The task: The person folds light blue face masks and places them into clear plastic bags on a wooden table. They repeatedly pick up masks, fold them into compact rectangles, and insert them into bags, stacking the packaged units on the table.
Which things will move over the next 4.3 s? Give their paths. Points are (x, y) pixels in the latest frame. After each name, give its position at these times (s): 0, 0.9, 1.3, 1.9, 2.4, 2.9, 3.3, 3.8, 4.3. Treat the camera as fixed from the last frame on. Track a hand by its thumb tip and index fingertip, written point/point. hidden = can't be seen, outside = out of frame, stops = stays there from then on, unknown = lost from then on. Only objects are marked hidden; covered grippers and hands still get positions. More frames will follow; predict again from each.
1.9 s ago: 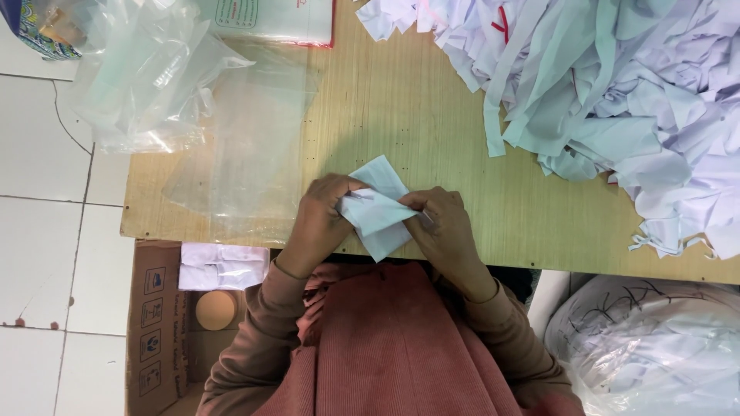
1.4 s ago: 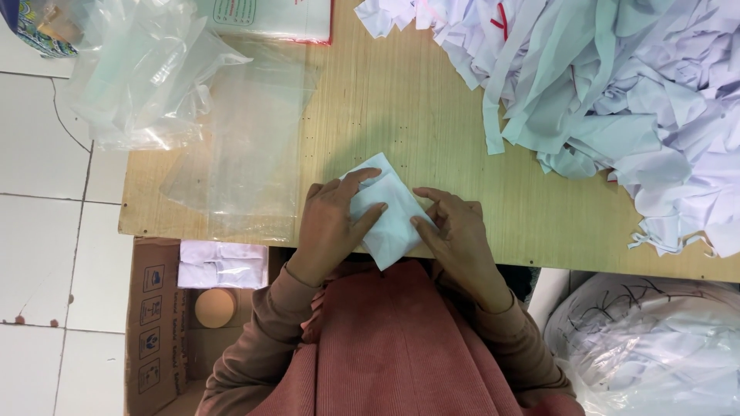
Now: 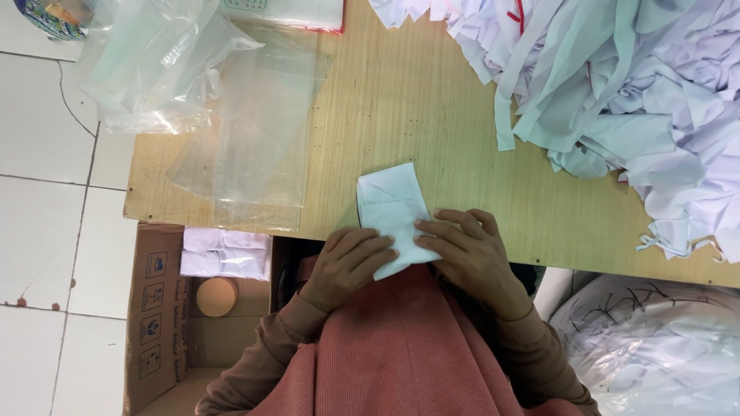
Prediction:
small folded light blue cloth: (395, 220) (393, 205) (392, 202) (389, 188) (392, 202) (404, 208) (400, 215) (403, 226) (397, 236)
left hand: (382, 252)/(397, 251) (383, 217)/(383, 218) (391, 232)/(383, 217) (379, 181)/(369, 170) (395, 215)/(391, 171) (405, 207)/(398, 191) (386, 206)/(400, 183) (409, 235)/(416, 217) (404, 240)/(409, 230)
right hand: (422, 247)/(415, 239) (417, 215)/(417, 211) (407, 238)/(414, 210) (402, 178)/(407, 166) (407, 211)/(416, 202) (415, 215)/(424, 205) (415, 226)/(416, 228) (413, 231)/(416, 222) (406, 236)/(408, 216)

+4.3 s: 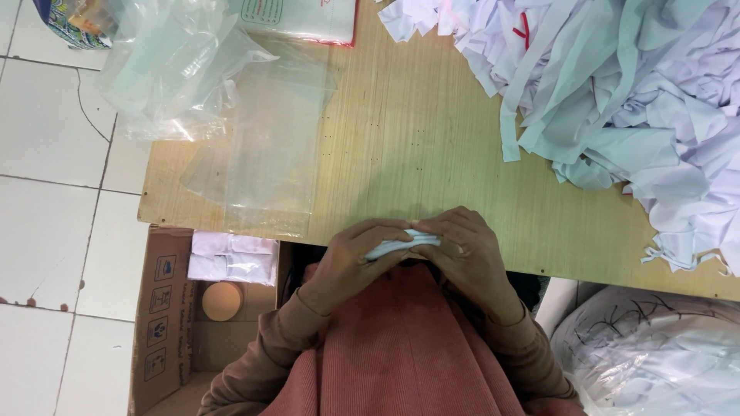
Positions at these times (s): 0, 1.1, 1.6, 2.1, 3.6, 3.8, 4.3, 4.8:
small folded light blue cloth: (402, 243) (453, 215) (475, 220) (462, 226) (420, 208) (415, 216) (397, 222) (391, 223)
clear plastic bag: (275, 143) (297, 140) (388, 149) (381, 146) (397, 236) (400, 236) (396, 228) (392, 226)
left hand: (409, 247)/(415, 238) (337, 205)/(329, 204) (422, 217)/(425, 215) (427, 211)/(438, 201) (438, 224)/(443, 188) (438, 223)/(447, 182) (433, 194)/(435, 159) (406, 214)/(402, 180)
right hand: (411, 243)/(413, 224) (460, 231)/(474, 208) (485, 239)/(500, 217) (470, 239)/(483, 226) (450, 218)/(451, 204) (471, 217)/(447, 201) (416, 233)/(430, 185) (416, 205)/(429, 169)

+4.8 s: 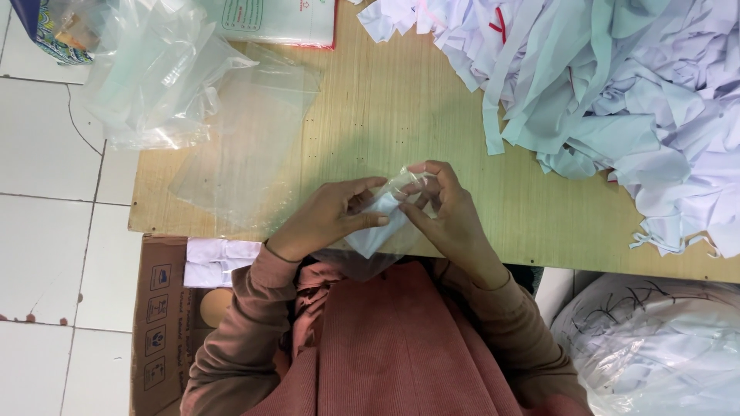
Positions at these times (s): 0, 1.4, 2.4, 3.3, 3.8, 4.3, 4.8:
small folded light blue cloth: (376, 226) (375, 253) (382, 245) (390, 241) (383, 223) (375, 205) (368, 209)
clear plastic bag: (376, 229) (388, 242) (396, 230) (403, 217) (385, 179) (369, 149) (381, 152)
left hand: (389, 217)/(386, 183) (414, 257)/(414, 213) (393, 230)/(402, 179) (411, 235)/(414, 182) (394, 192)/(384, 156) (401, 201)/(384, 171) (399, 198)/(386, 179)
right hand: (400, 207)/(411, 171) (409, 227)/(417, 232) (404, 241)/(406, 222) (416, 212)/(422, 204) (436, 205)/(461, 144) (404, 209)/(407, 206) (391, 225)/(397, 215)

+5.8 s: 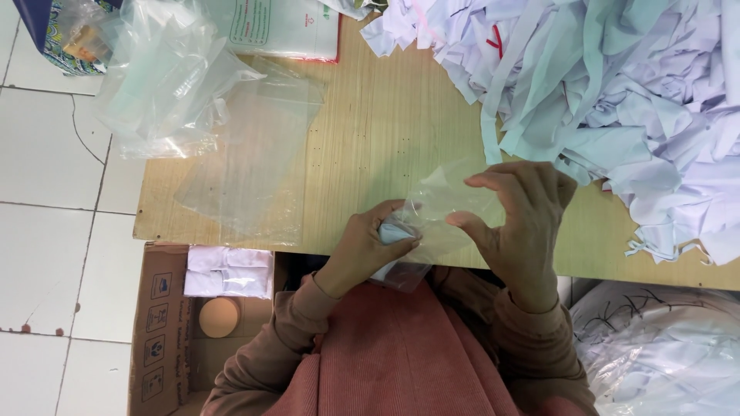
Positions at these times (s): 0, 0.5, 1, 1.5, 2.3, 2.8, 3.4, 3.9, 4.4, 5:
small folded light blue cloth: (391, 248) (391, 259) (284, 128) (291, 145) (284, 73) stops
clear plastic bag: (430, 222) (450, 240) (307, 86) (287, 87) (301, 30) stops
curved cloth piece with dark blue edge: hidden hidden hidden hidden hidden hidden (413, 59) (400, 126) (391, 111) (392, 112)
cloth piece with red edge: hidden hidden hidden hidden hidden hidden hidden hidden (460, 50) (426, 55)
left hand: (419, 240)/(417, 207) (415, 257)/(419, 231) (298, 106)/(266, 74) (306, 104)/(310, 87) (408, 53)/(409, 35) (411, 76)/(421, 67) (398, 22)/(400, 66) (414, 86)/(417, 59) (400, 65)/(396, 47) (398, 44)/(406, 66)
right hand: (440, 223)/(469, 181) (474, 183)/(461, 183) (342, 128)/(347, 79) (305, 198)/(302, 145) (412, 136)/(401, 113) (437, 74)/(456, 38) (397, 121)/(386, 102) (405, 126)/(393, 115) (467, 59)/(485, 25) (427, 68)/(428, 58)

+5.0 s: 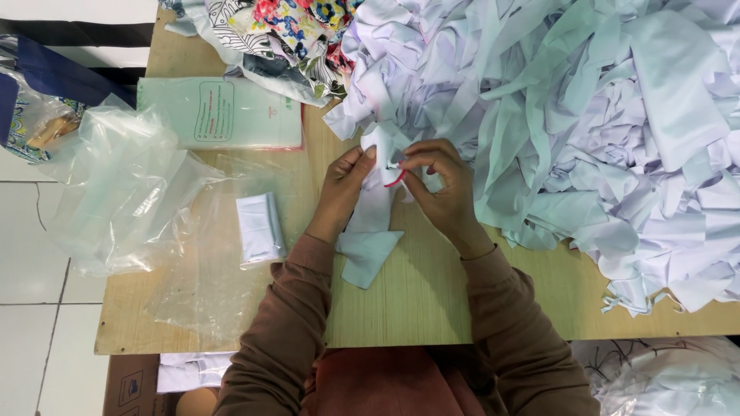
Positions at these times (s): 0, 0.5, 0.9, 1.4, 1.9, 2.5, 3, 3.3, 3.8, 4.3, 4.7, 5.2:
curved cloth piece with dark blue edge: (371, 214) (368, 210) (364, 209) (371, 210) (381, 174) (360, 160) stops
cloth piece with red edge: (399, 156) (400, 149) (414, 156) (406, 175) (448, 170) (431, 209) (455, 214) (470, 274) (392, 251) (390, 251) (394, 255) (392, 266)
rectangular light blue cloth piece: hidden hidden hidden hidden hidden hidden hidden (513, 321) (393, 300) (392, 288) (394, 284) (387, 254)
left hand: (371, 144)/(381, 160) (356, 140)/(359, 152) (357, 141)/(352, 146) (379, 156)/(367, 136) (356, 145)/(324, 108) (409, 208)/(428, 165) (424, 215)/(442, 209) (413, 269)/(433, 261) (333, 316)/(333, 292) (323, 231)/(312, 218) (327, 250)/(321, 256) (322, 296)/(332, 299)
right hand: (401, 172)/(401, 165) (438, 145)/(445, 139) (507, 124)/(478, 133) (415, 168)/(410, 168) (485, 131)/(466, 133) (425, 197)/(416, 194) (475, 196)/(468, 184) (487, 286)/(485, 270) (474, 299)/(473, 285) (463, 240)/(468, 228) (455, 234)/(460, 233) (464, 242)/(464, 231)

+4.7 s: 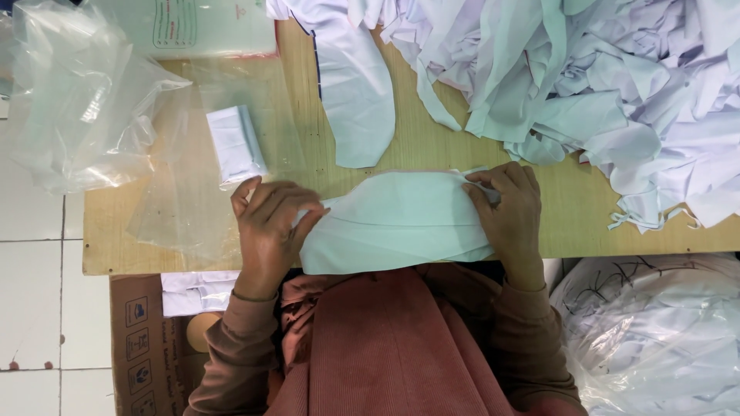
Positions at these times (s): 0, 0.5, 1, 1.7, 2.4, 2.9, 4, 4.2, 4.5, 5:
cloth piece with red edge: (399, 206) (397, 217) (397, 217) (383, 239) (371, 248) (371, 244) (403, 226) (402, 226) (403, 227) (406, 233)
rectangular light blue cloth piece: (395, 240) (386, 206) stops
left hand: (325, 202)/(318, 208) (322, 252)/(332, 254) (322, 255)/(331, 255) (260, 248)/(269, 249) (240, 238)/(248, 237) (244, 234)/(253, 234) (318, 250)/(317, 250) (319, 251)/(315, 249) (316, 248)/(311, 247) (315, 260)/(313, 262)
right hand: (467, 181)/(473, 179) (477, 189)/(478, 177) (478, 190)/(480, 177) (483, 227)/(476, 223) (491, 227)/(481, 237) (489, 222)/(478, 235) (493, 217)/(490, 218) (493, 218)/(491, 218) (494, 218)/(494, 218) (499, 226)/(498, 226)

